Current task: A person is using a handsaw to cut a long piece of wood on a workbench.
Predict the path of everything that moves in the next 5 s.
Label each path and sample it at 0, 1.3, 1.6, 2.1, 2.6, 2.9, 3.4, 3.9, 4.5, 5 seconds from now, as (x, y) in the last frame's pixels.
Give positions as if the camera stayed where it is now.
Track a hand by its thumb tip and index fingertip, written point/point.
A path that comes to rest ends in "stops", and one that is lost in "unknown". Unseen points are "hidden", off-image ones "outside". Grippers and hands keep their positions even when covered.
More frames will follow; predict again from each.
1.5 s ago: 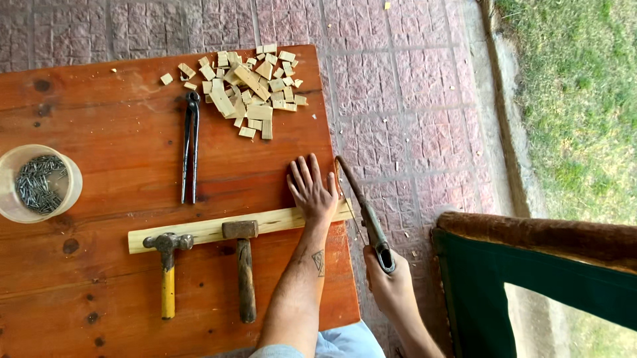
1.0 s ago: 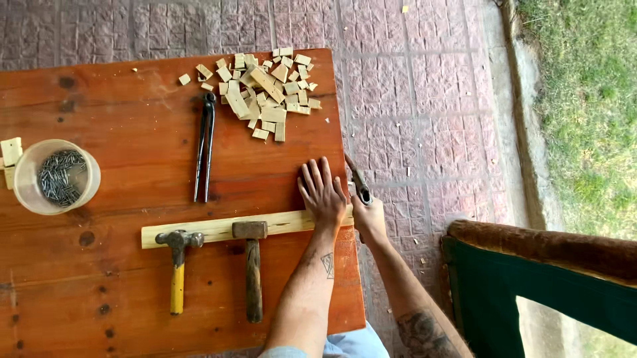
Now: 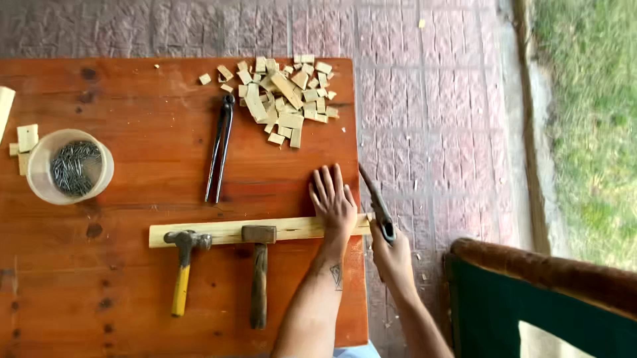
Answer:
metal-framed hacksaw: (378, 206) (376, 203) (378, 206) (365, 205) (407, 226) (394, 238) (398, 235) (383, 202) (380, 190) (376, 203)
long pale wooden plank: (260, 230) (260, 220) (263, 220) (269, 221) (270, 221) (266, 222) stops
left hand: (345, 172)/(335, 154) (357, 187)/(341, 167) (355, 181)/(335, 163) stops
right hand: (371, 215)/(373, 234) (369, 228)/(371, 241) (371, 239)/(369, 249) (367, 260)/(366, 269) (397, 286)/(404, 302) (394, 291)/(392, 301) (393, 278)/(397, 298) (378, 234)/(374, 247) (374, 218)/(372, 227) (372, 237)/(372, 247)

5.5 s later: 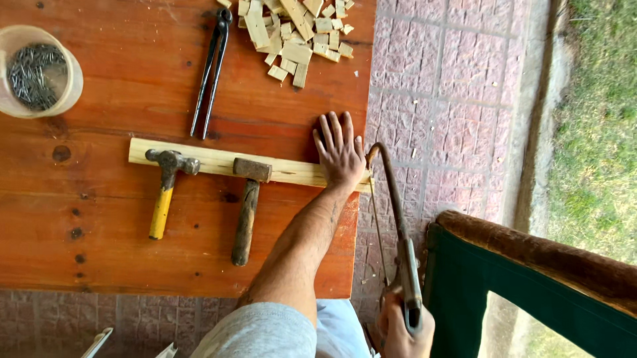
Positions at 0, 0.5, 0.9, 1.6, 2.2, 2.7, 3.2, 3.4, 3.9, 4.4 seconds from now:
metal-framed hacksaw: (402, 239) (382, 156) (382, 156) (399, 224) (372, 188) (380, 146) (388, 178) (400, 221) (394, 176) (388, 170)
right hand: (392, 292)/(398, 316) (376, 181)/(373, 195) (373, 185)/(372, 194) (389, 279)/(394, 306) (356, 224)/(365, 245) (374, 178)/(370, 192) (375, 217)/(372, 240) (387, 270)/(390, 282) (382, 214)/(377, 233) (375, 199)/(374, 218)

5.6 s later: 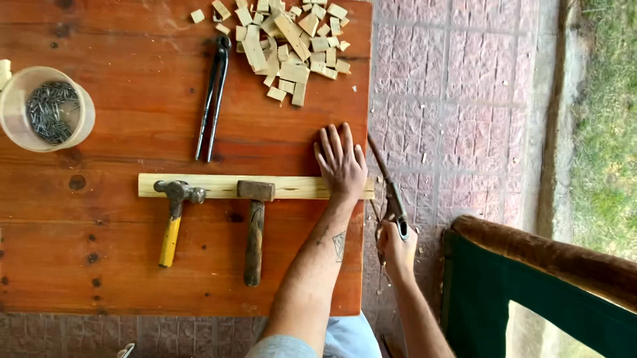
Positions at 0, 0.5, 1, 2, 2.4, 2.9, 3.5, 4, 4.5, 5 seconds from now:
metal-framed hacksaw: (391, 191) (428, 300) (428, 344) (405, 179) (388, 181) stops
left hand: (358, 147)/(344, 126) (359, 144)/(345, 124) (236, 247)/(232, 224) (237, 207)/(230, 195) (188, 187)/(182, 170) (153, 178)/(140, 171) (262, 161)/(261, 145) (360, 147)/(349, 127) stops
right hand: (384, 227)/(387, 244) (420, 330)/(424, 345) (421, 348)/outside (377, 188)/(384, 195) (369, 190)/(378, 194) (368, 189)/(377, 190) (369, 188)/(374, 188) (372, 190)/(374, 194) stops

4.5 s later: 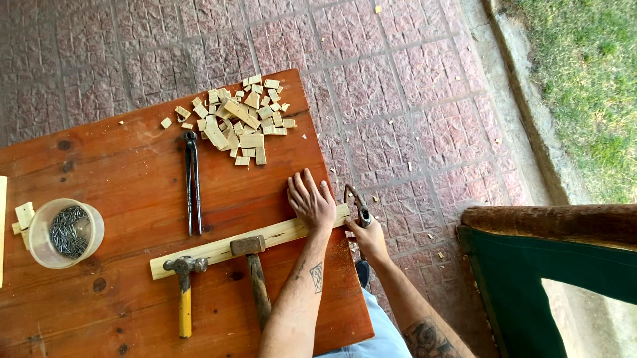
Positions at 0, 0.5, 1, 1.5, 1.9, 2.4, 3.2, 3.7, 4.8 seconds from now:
metal-framed hacksaw: (359, 206) (359, 205) (360, 205) (359, 203) (360, 206) (360, 205) (357, 229) (354, 210) (338, 203)
right hand: (344, 216)/(350, 221) (346, 216)/(352, 221) (346, 217)/(353, 224) (346, 218)/(354, 224) (348, 217)/(354, 224) (347, 219)/(355, 225) (364, 273)/(369, 296) (356, 238)/(359, 268) (340, 236)/(346, 260)

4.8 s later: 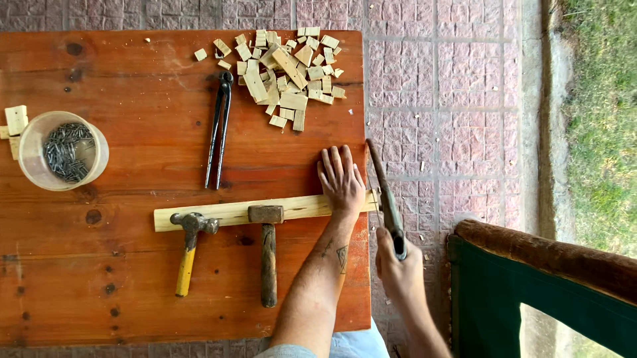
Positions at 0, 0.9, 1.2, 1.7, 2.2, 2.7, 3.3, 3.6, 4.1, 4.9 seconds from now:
metal-framed hacksaw: (386, 199) (385, 200) (397, 208) (385, 181) (392, 194) (393, 199) (379, 177) (390, 198) (381, 180) (384, 182)
right hand: (381, 234)/(382, 260) (376, 230)/(390, 258) (391, 239)/(399, 269) (381, 207)/(378, 224) (385, 223)/(384, 246) (389, 226)/(389, 245) (373, 197)/(372, 211) (384, 222)/(384, 242) (377, 203)/(378, 216) (379, 210)/(379, 225)

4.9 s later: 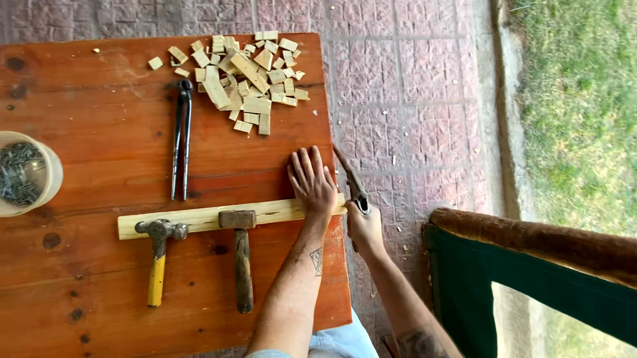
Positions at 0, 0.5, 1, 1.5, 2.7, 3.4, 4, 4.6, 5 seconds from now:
metal-framed hacksaw: (352, 181) (374, 219) (353, 185) (359, 208) (366, 204) (405, 245) (365, 184) stops
right hand: (350, 209)/(350, 223) (368, 248)/(370, 272) (351, 215)/(352, 228) (355, 247)/(364, 265) (364, 233)/(364, 246) (389, 263)/(393, 282) (344, 201)/(351, 206) (342, 200)/(348, 208) (342, 203)/(346, 210)

